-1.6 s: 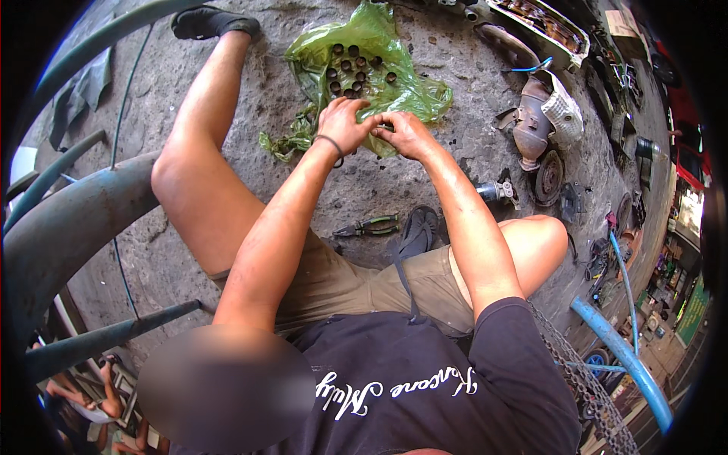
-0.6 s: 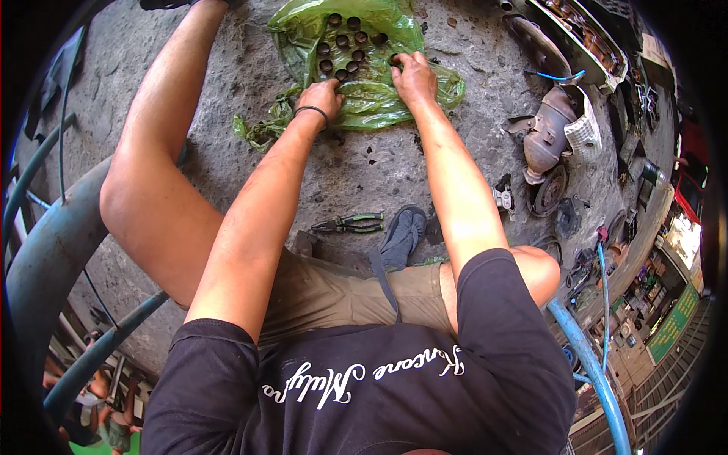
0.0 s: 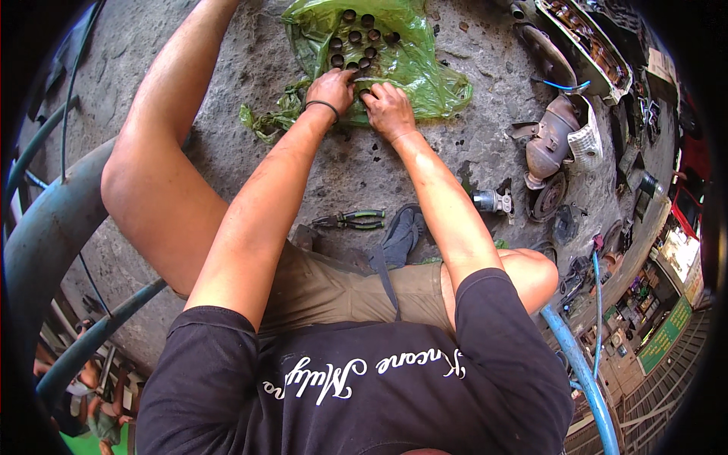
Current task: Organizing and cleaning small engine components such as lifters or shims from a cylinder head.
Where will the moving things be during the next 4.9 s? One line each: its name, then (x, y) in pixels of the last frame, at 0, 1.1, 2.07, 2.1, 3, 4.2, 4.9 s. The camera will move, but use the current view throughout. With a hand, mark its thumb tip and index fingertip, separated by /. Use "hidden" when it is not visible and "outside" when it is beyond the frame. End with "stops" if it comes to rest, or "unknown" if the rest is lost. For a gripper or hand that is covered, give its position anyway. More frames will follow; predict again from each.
small green plastic sheet: (357, 108) (359, 98) (367, 105) (367, 105) (355, 154) (350, 228) (376, 244)
left hand: (354, 82)/(351, 76) (349, 111)/(361, 89) (364, 106)/(364, 101) (365, 105)/(365, 100) (384, 158)/(388, 148) (375, 208)/(406, 201) (393, 253)/(426, 251)
right hand: (368, 102)/(368, 102) (370, 105)/(369, 98) (371, 111)/(370, 93) (370, 113)/(370, 94) (385, 188)/(406, 166) (401, 267)/(415, 264) (447, 261)/(446, 272)

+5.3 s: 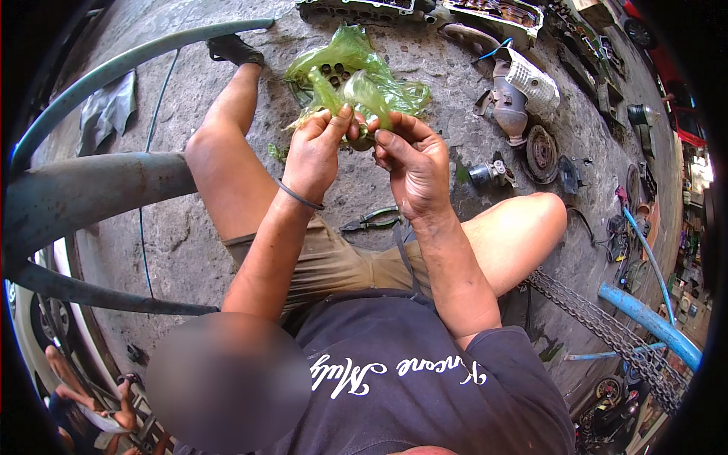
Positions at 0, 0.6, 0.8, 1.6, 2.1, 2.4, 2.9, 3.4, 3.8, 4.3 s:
small green plastic sheet: (355, 100) (368, 165) (381, 145) (365, 139) (362, 136) (369, 141) (378, 139) (380, 137) (375, 125) (317, 116)
left hand: (348, 108)/(358, 131) (356, 152)/(356, 145) (368, 143)/(365, 137) (363, 140)/(357, 133) (358, 135)/(353, 128) (358, 140)/(360, 133) (374, 147)/(376, 125) (373, 142)/(377, 134) (379, 134)/(364, 126) (306, 115)/(306, 118)
right hand: (389, 127)/(386, 118) (373, 159)/(371, 151) (383, 145)/(385, 132) (373, 133)/(373, 124) (370, 139)/(371, 132) (375, 143)/(374, 138) (384, 138)/(376, 136) (391, 144)/(393, 137) (393, 131)/(390, 118) (425, 113)/(425, 99)

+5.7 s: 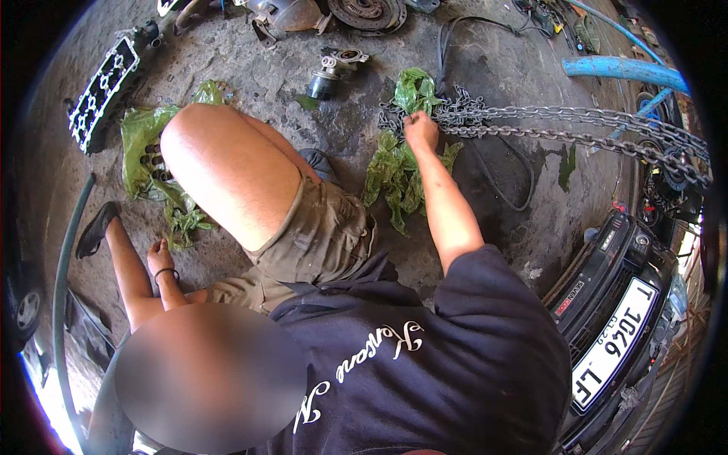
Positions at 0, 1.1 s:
crumpled green plastic piece: (415, 91) (137, 183)
left hand: (163, 238)/(161, 242) (125, 171)/(126, 162)
right hand: (406, 118)/(413, 118) (150, 161)/(148, 151)

